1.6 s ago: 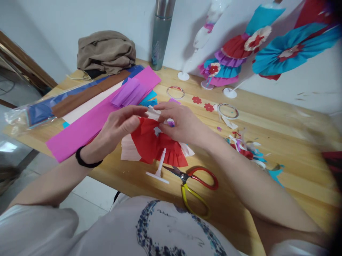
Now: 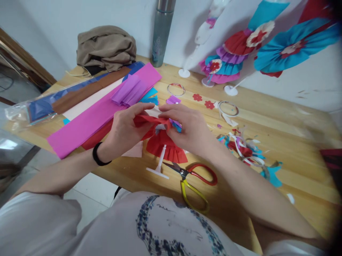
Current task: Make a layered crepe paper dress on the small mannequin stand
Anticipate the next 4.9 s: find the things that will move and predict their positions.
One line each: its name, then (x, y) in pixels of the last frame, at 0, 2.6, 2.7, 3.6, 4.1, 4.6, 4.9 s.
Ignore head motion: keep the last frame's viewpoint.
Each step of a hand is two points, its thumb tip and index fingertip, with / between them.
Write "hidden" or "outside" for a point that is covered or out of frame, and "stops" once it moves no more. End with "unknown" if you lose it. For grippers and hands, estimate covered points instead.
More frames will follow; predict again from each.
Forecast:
red pleated crepe paper piece: (151, 122) (162, 127) (160, 125) (158, 116) (160, 122) (175, 105) (168, 95)
small mannequin stand with partly made paper dress: (166, 138) (176, 142) (172, 142) (175, 127) (177, 117) (167, 126) (166, 123)
left hand: (155, 121)/(155, 108) (174, 178)/(166, 176) (164, 167)/(154, 168) unknown
right hand: (169, 126)/(156, 123) (181, 131)/(174, 134) (181, 134)/(173, 136) (173, 126)/(168, 127) (177, 137)/(169, 139) (183, 119)/(181, 119) (176, 110)/(176, 112)

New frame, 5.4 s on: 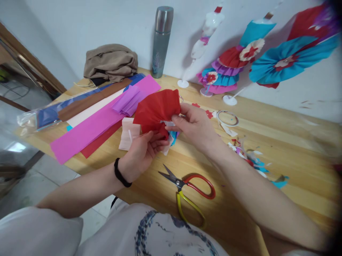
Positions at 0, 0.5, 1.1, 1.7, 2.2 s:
red pleated crepe paper piece: (159, 108) (162, 115) (177, 121) (179, 127) (184, 115)
small mannequin stand with partly made paper dress: (165, 132) (168, 134) (169, 142) stops
left hand: (154, 132)/(162, 132) (162, 133)/(169, 135) (168, 129)/(158, 137) (175, 134)/(165, 139) (174, 136)/(167, 143)
right hand: (170, 117)/(164, 117) (177, 125)/(176, 128) (189, 136)/(188, 132) (191, 142)/(189, 138) (197, 130)/(197, 128)

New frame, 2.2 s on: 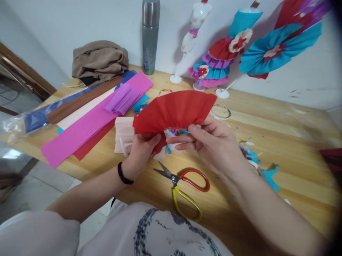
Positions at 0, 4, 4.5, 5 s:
red pleated crepe paper piece: (174, 111) (157, 157) (158, 162) (158, 164)
small mannequin stand with partly made paper dress: (163, 140) (162, 133) (159, 133) (155, 134)
left hand: (166, 133)/(160, 140) (164, 137)/(162, 132) (160, 142)/(154, 140) (167, 142)/(158, 145)
right hand: (184, 125)/(185, 123) (176, 150)/(159, 137) (163, 145)/(154, 138) (164, 139)/(158, 145)

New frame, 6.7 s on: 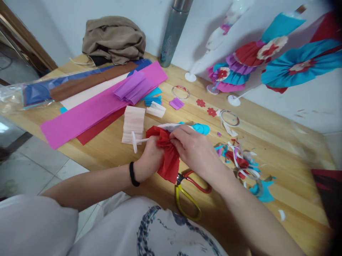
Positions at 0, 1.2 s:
red pleated crepe paper piece: (169, 155) (170, 147)
right hand: (173, 138)/(169, 142) (182, 128)/(177, 129)

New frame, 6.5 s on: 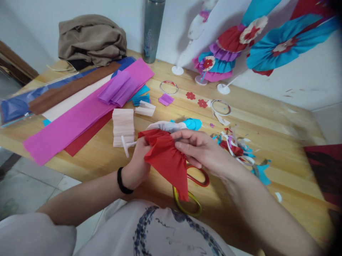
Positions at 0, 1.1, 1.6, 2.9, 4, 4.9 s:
red pleated crepe paper piece: (168, 159) (166, 158) (165, 157) (167, 158) (162, 162) (163, 164)
left hand: (170, 138)/(168, 136) (161, 140)/(160, 136) (164, 138)/(161, 137) (172, 148)/(167, 140) (154, 141)/(156, 141) (166, 159)/(166, 156)
right hand: (170, 146)/(169, 143) (174, 151)/(174, 155) (175, 151)/(172, 154) (176, 152)/(171, 154) (173, 156)/(168, 159) (172, 156)/(169, 154)

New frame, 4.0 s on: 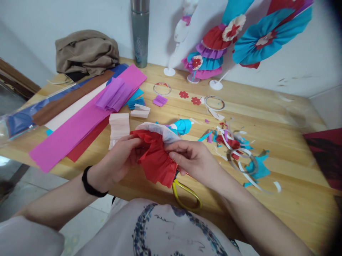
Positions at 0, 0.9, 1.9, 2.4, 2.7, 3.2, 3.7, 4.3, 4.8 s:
red pleated crepe paper piece: (157, 161) (158, 162) (153, 159) (153, 155) (158, 154) (165, 158) stops
small mannequin stand with partly made paper dress: (159, 132) (161, 133) (160, 129) (159, 128) (161, 125) (162, 130) (161, 132) (165, 133) (170, 132)
left hand: (148, 141)/(150, 141) (161, 157)/(160, 154) unknown
right hand: (167, 154)/(163, 157) (167, 154)/(164, 152) (167, 153)/(161, 152) (167, 148)/(161, 147) (170, 141)/(161, 138) (171, 141)/(161, 142) (171, 144)/(165, 146) (175, 144)/(168, 147) (180, 146)/(173, 150)

